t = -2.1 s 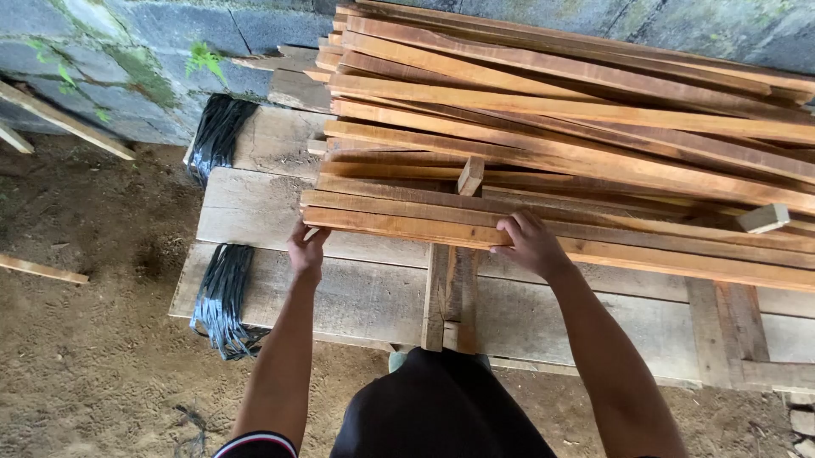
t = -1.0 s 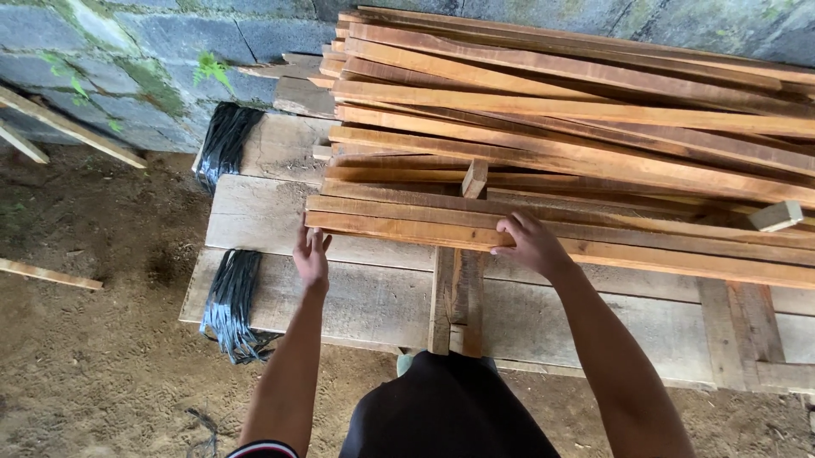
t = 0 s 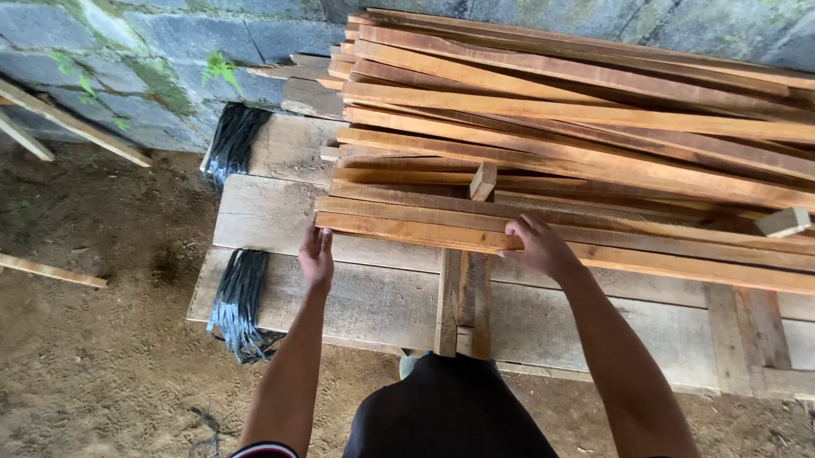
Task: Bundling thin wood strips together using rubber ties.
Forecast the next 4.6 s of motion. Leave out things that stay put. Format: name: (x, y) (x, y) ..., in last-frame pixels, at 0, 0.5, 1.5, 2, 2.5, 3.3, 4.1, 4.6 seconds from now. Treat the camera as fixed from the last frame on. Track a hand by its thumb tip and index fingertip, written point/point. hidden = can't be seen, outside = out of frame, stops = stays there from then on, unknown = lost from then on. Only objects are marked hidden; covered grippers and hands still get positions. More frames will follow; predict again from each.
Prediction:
left hand: (325, 230)/(317, 214) (309, 215)/(308, 207) (333, 206)/(334, 213) (357, 201)/(349, 211) (363, 200)/(350, 211) (341, 201)/(339, 211) (329, 185)/(332, 195) (350, 203)/(337, 211)
right hand: (504, 256)/(512, 234) (498, 249)/(509, 233) (506, 230)/(507, 214) (535, 233)/(534, 215) (535, 232)/(535, 216) (514, 228)/(514, 212) stops

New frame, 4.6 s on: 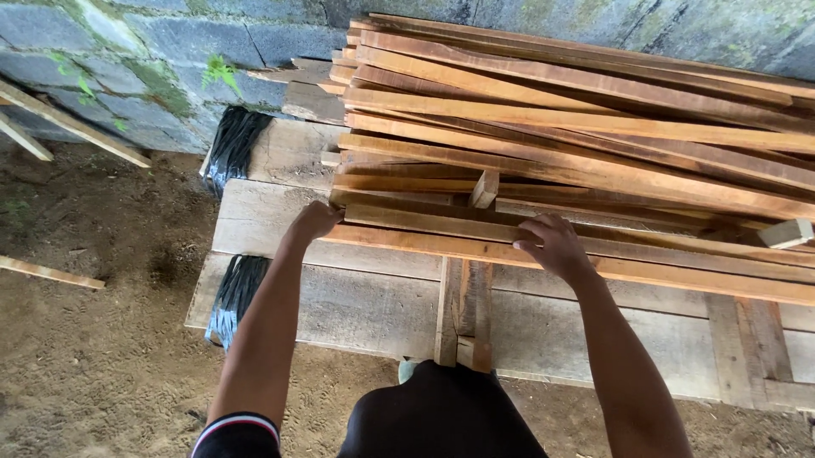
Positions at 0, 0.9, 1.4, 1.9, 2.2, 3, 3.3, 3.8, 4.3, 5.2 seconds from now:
left hand: (348, 216)/(335, 223) (334, 214)/(333, 213) (326, 216)/(330, 214) (331, 205)/(333, 219) (332, 207)/(335, 223) (333, 194)/(335, 203) (331, 197)/(333, 207) (329, 187)/(333, 194) (313, 214)/(323, 213) (327, 201)/(325, 210)
right hand: (520, 246)/(519, 228) (508, 244)/(509, 227) (501, 244)/(500, 227) (500, 245)/(501, 229) (500, 244)/(497, 230) (520, 230)/(525, 217) (509, 233)/(518, 217) (505, 229)/(513, 208) stops

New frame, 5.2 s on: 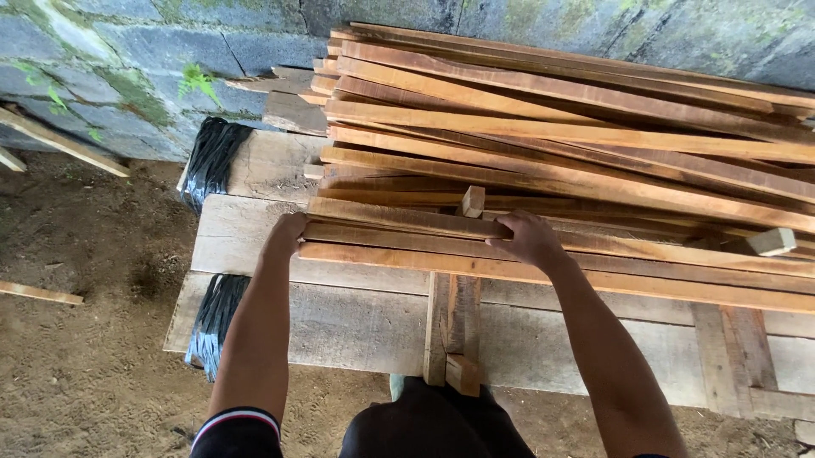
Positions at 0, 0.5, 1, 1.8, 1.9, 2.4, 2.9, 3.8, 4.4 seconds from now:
left hand: (310, 215)/(308, 223) (299, 215)/(304, 216) (298, 202)/(314, 218) (299, 198)/(308, 205) (303, 197)/(308, 205) (324, 205)/(324, 209) (370, 241)/(365, 205) (290, 193)/(300, 185) (348, 215)/(330, 191)
right hand: (489, 244)/(498, 223) (482, 244)/(492, 222) (482, 243)/(491, 223) (486, 242)/(489, 223) (486, 242)/(490, 224) (485, 236)/(488, 226) (486, 277)/(504, 225) stops

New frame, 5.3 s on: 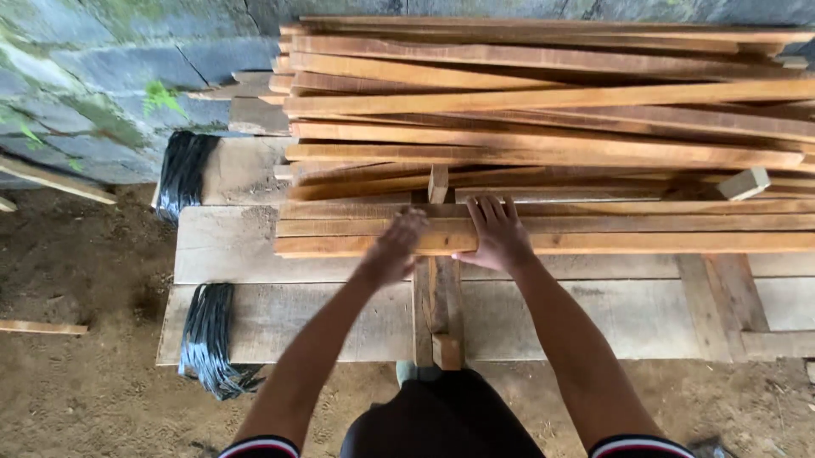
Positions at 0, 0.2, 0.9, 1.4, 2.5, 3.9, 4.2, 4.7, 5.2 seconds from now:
orange wood strip with a dark knot: (588, 242) (588, 242) (588, 242) (588, 242) (588, 242) (571, 242) (577, 243) (576, 258) (592, 260)
left hand: (419, 252)/(425, 216) (437, 254)/(459, 218) (434, 245)/(460, 208) (476, 256)/(475, 202) (508, 256)/(502, 199) (480, 237)/(471, 244) (478, 240)/(467, 246) (479, 259)/(458, 266) (507, 257)/(487, 257)
right hand: (460, 252)/(468, 196) (465, 253)/(471, 198) (583, 247)/(593, 196) (624, 253)/(656, 196) (636, 247)/(658, 197) (703, 230)/(671, 249) (711, 233)/(689, 244) (708, 254)/(684, 270) (691, 254)/(689, 250)

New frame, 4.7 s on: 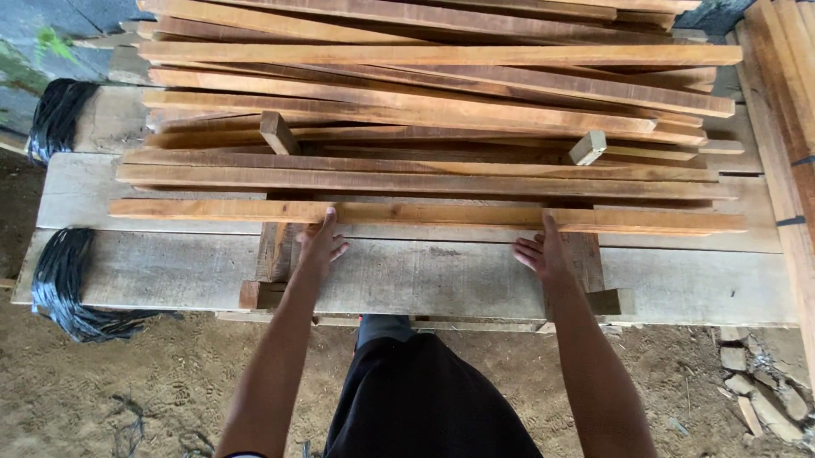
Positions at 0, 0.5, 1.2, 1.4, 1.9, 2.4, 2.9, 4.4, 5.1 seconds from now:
orange wood strip with a dark knot: (427, 215) (423, 213) (418, 239) (418, 250) (421, 279) (424, 280) (428, 278) (429, 275) (418, 277)
left hand: (331, 212)/(321, 221) (340, 206)/(332, 209) (340, 227)/(330, 231) (341, 239)/(331, 244) (339, 271)/(328, 273) (363, 302)/(350, 272) (421, 289)/(422, 267) (348, 258)/(331, 273) (350, 197)/(354, 189)
right hand: (547, 214)/(539, 234) (514, 209)/(527, 209) (514, 237)/(534, 240) (518, 248)/(536, 249) (523, 277)/(537, 278) (509, 306)/(521, 284) (453, 292)/(452, 271) (513, 259)/(539, 290) (511, 220)/(520, 195)

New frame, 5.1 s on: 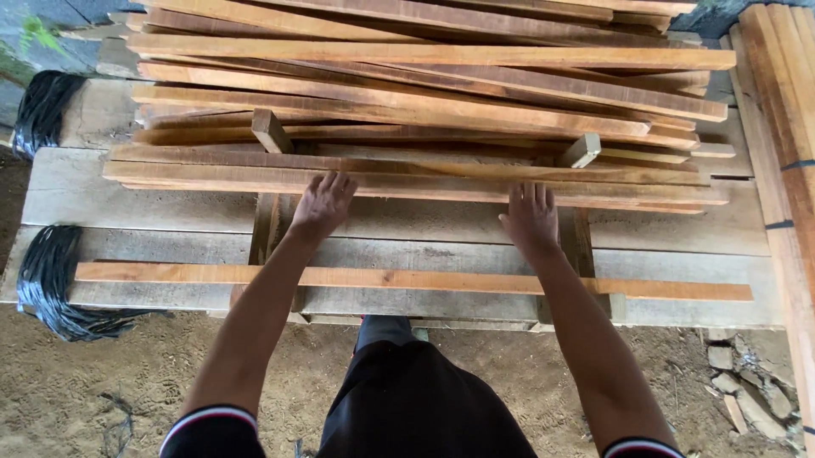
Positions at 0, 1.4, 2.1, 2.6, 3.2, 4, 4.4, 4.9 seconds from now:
tan wood strips: (415, 184) (415, 194) (414, 217) (414, 233) (412, 246) (418, 260) stops
left hand: (345, 198)/(349, 189) (331, 208)/(327, 191) (333, 228)/(325, 209) (329, 242)/(322, 226) (345, 243)/(325, 248) (382, 255)/(379, 266) (409, 257)/(418, 258) (315, 238)/(308, 251)
right hand: (506, 221)/(516, 196) (515, 216)/(518, 190) (513, 234)/(522, 220) (521, 245)/(521, 234) (499, 231)/(510, 238) (483, 258)/(492, 267) (454, 257)/(468, 270) (531, 249)/(542, 275)

